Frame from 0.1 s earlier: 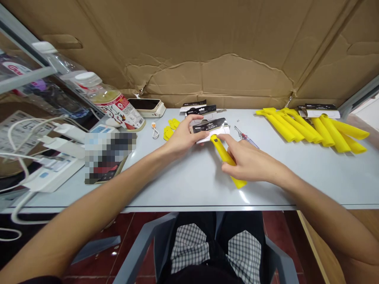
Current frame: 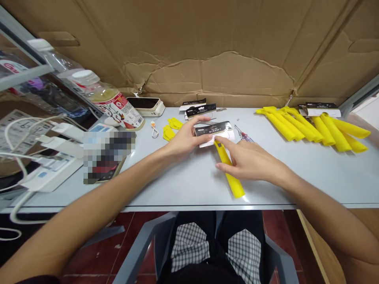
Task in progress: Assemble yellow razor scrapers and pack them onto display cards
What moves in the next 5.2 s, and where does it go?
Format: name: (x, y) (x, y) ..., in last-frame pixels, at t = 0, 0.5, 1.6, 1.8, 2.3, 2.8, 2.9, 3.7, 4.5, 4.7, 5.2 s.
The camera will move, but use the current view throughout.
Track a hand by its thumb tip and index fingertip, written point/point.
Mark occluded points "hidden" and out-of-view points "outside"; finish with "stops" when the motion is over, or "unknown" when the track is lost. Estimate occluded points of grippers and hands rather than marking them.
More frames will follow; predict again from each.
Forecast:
yellow razor scraper: (229, 167) (233, 172) (218, 166) (223, 165) (224, 174) (223, 173) (223, 173) stops
black and white display card: (214, 133) (217, 141) (226, 138) (224, 138) (220, 143) (219, 141) (220, 141) (221, 140) (221, 140) (222, 140) (218, 144)
left hand: (214, 137)/(211, 122) (217, 143)/(219, 141) (209, 167)/(214, 150) (215, 174)/(226, 161) (216, 192)/(233, 189) (213, 190)/(232, 181) (212, 187)/(228, 172) (203, 172)/(201, 154) (199, 162)/(200, 147) (210, 147)/(214, 134) (210, 143)/(208, 141)
right hand: (220, 163)/(216, 140) (224, 150)/(222, 152) (237, 162)/(230, 145) (234, 155)/(228, 142) (231, 148)/(224, 144) (229, 153)/(226, 145) (231, 155)/(227, 144) (235, 173)/(240, 153) (235, 171)/(237, 157) (233, 162)/(234, 154) (219, 154)/(225, 146)

